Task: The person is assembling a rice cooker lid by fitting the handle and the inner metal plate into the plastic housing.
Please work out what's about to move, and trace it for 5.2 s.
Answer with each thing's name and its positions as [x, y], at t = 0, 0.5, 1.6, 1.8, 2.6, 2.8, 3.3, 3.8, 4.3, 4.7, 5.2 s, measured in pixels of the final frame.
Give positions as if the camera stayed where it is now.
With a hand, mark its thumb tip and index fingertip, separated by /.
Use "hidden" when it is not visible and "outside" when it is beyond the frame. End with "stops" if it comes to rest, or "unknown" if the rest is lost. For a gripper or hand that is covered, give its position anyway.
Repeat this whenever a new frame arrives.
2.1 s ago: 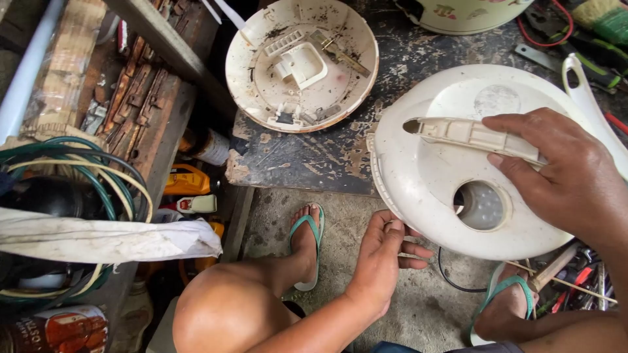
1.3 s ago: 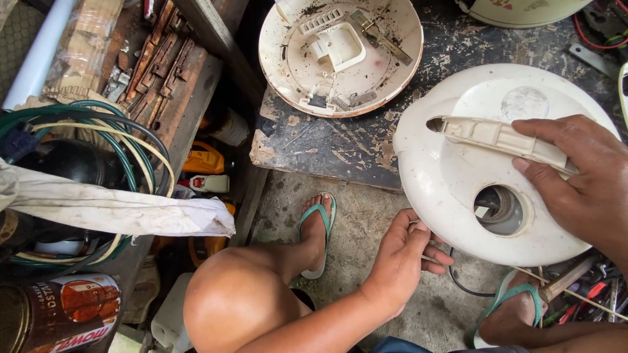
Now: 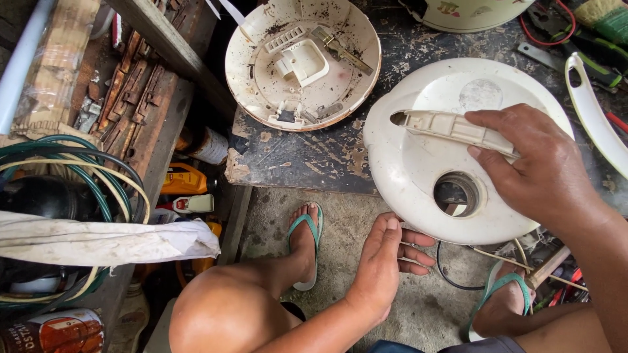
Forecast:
white round rice cooker lid with handle and vent hole: [467, 151] [471, 156] [472, 157] [472, 158] [470, 159] [470, 160] [458, 170] [444, 189] [456, 191] [490, 233] [490, 243]
left hand: [393, 220]/[411, 224] [397, 221]/[412, 224] [402, 223]/[412, 224] [402, 223]/[412, 223] [403, 219]/[404, 219] [405, 214]/[401, 210] [398, 212]/[397, 202] [366, 212]/[356, 189] [383, 218]/[372, 198] [429, 286]/[418, 268] [411, 231]/[402, 221]
right hand: [475, 147]/[470, 115] [477, 152]/[474, 121] [480, 155]/[471, 126] [487, 157]/[472, 127] [620, 128]/[615, 103] [598, 161]/[584, 148] [558, 187]/[546, 203] [525, 216]/[528, 200] [542, 226]/[536, 199] [573, 200]/[566, 202] [557, 200]/[559, 206]

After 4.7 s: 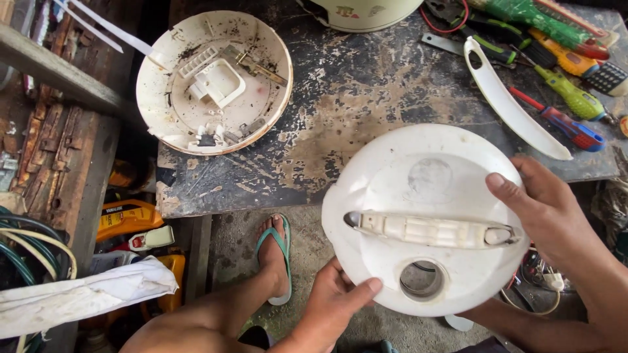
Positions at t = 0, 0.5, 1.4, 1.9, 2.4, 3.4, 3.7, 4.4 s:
white round rice cooker lid with handle and vent hole: [427, 220] [426, 230] [424, 126] [417, 144] [439, 117] [402, 174] [403, 186] [400, 187]
left hand: [378, 283]/[369, 266] [350, 233]/[345, 223] [324, 200]/[308, 153] [338, 213]/[321, 167] [341, 217]/[315, 166] [334, 202]/[321, 173] [334, 200]/[324, 185] [297, 190]/[305, 162]
right hand: [492, 176]/[489, 177] [479, 178]/[484, 183] [539, 78]/[531, 36] [509, 82]/[504, 46] [551, 106]/[569, 18] [460, 105]/[454, 102] [447, 120]/[448, 101] [407, 190]/[399, 154]

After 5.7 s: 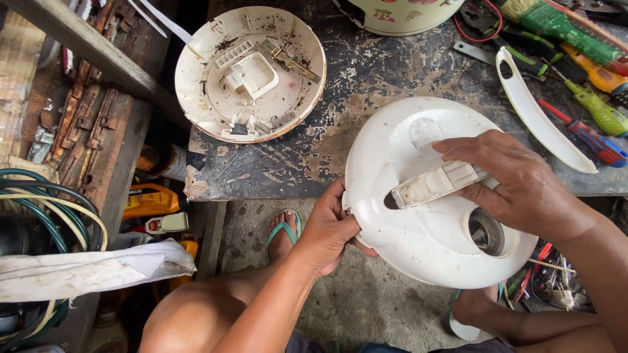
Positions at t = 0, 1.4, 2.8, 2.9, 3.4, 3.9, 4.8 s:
white round rice cooker lid with handle and vent hole: [440, 191] [436, 168] stops
curved white plastic handle cover with oval hole: [535, 118] [535, 118] [623, 76] outside [558, 145] [597, 122] [447, 154]
left hand: [375, 220]/[372, 184] [363, 186]/[352, 170] [358, 189]/[351, 169] [359, 189]/[352, 168] [357, 186]/[351, 168] [356, 187]/[353, 176] [359, 187]/[356, 179]
right hand: [456, 191]/[442, 148] [452, 187]/[452, 131] unknown

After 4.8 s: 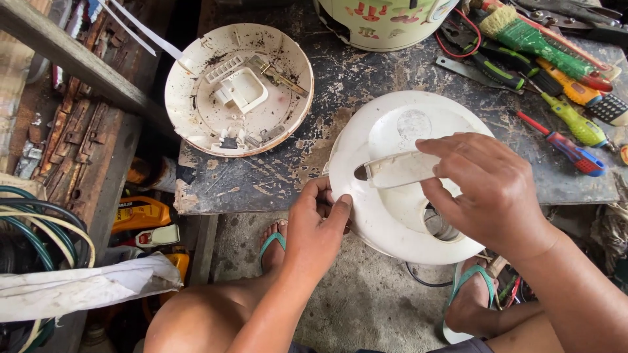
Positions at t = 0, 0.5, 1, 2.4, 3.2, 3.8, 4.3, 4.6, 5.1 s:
curved white plastic handle cover with oval hole: [427, 167] [414, 167] [417, 162] [482, 138] stops
left hand: [346, 198]/[343, 190] [347, 199]/[343, 191] [347, 200]/[343, 191] [318, 204]/[320, 177] [332, 209]/[326, 182] [333, 212]/[328, 186] [365, 244]/[344, 225] [374, 245]/[355, 218] [375, 242]/[357, 224]
right hand: [431, 169]/[442, 181] [402, 184]/[415, 157] [407, 175]/[419, 149] [435, 180]/[429, 146] [440, 180]/[423, 147] [431, 188]/[417, 154] [434, 190]/[423, 155] [441, 193]/[431, 159] [431, 186]/[419, 154]

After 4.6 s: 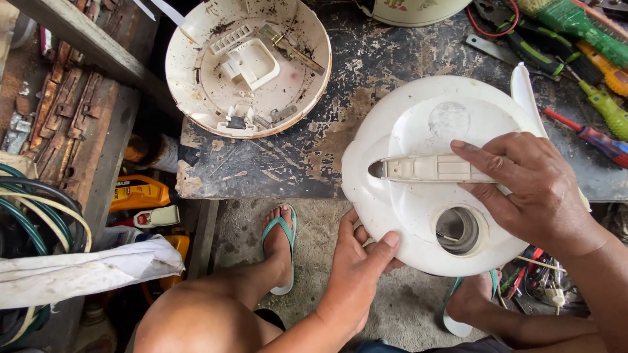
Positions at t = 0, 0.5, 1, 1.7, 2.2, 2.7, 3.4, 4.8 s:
white round rice cooker lid with handle and vent hole: [442, 176] [435, 175] [436, 173] [435, 178] [440, 175] [461, 145] [423, 142] [409, 160]
left hand: [393, 237]/[370, 206] [393, 234]/[372, 213] [397, 227]/[375, 207] [389, 222]/[376, 215] [384, 205]/[376, 199] [346, 137]/[362, 139] [322, 134]/[340, 124] [312, 145]/[318, 133]
right hand: [466, 184]/[458, 147] [455, 176]/[445, 142] [456, 175]/[442, 140] [458, 178]/[445, 141] [465, 175]/[465, 131] [602, 166]/[550, 103] [520, 190]/[501, 141] [493, 192]/[485, 155]

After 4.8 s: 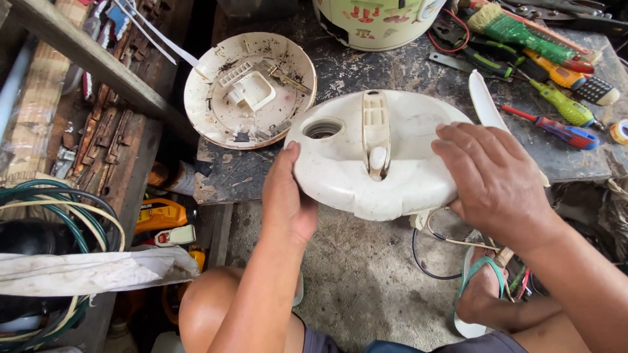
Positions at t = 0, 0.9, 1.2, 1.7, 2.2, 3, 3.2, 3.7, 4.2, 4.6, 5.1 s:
white round rice cooker lid with handle and vent hole: [379, 154] [388, 152] [377, 153] [367, 161] [377, 161] [386, 162] [397, 164] [381, 166] [363, 163] [364, 158] [363, 157]
left hand: [297, 147]/[304, 140] [392, 211]/[370, 162] [376, 189]/[379, 171] [368, 191]/[372, 178] [338, 194]/[351, 167] [382, 189]/[381, 177] [352, 190]/[372, 178] [390, 194]/[393, 177] [363, 218]/[362, 167] [410, 235]/[394, 167] [402, 235]/[386, 179]
right hand: [453, 175]/[438, 144] [434, 200]/[423, 156] [431, 181]/[414, 149] [429, 184]/[415, 160] [452, 157]/[435, 142] [448, 174]/[439, 150] [445, 187]/[448, 140] [447, 185]/[424, 152] [425, 206]/[410, 160] [425, 219]/[407, 154] [425, 212]/[401, 158]

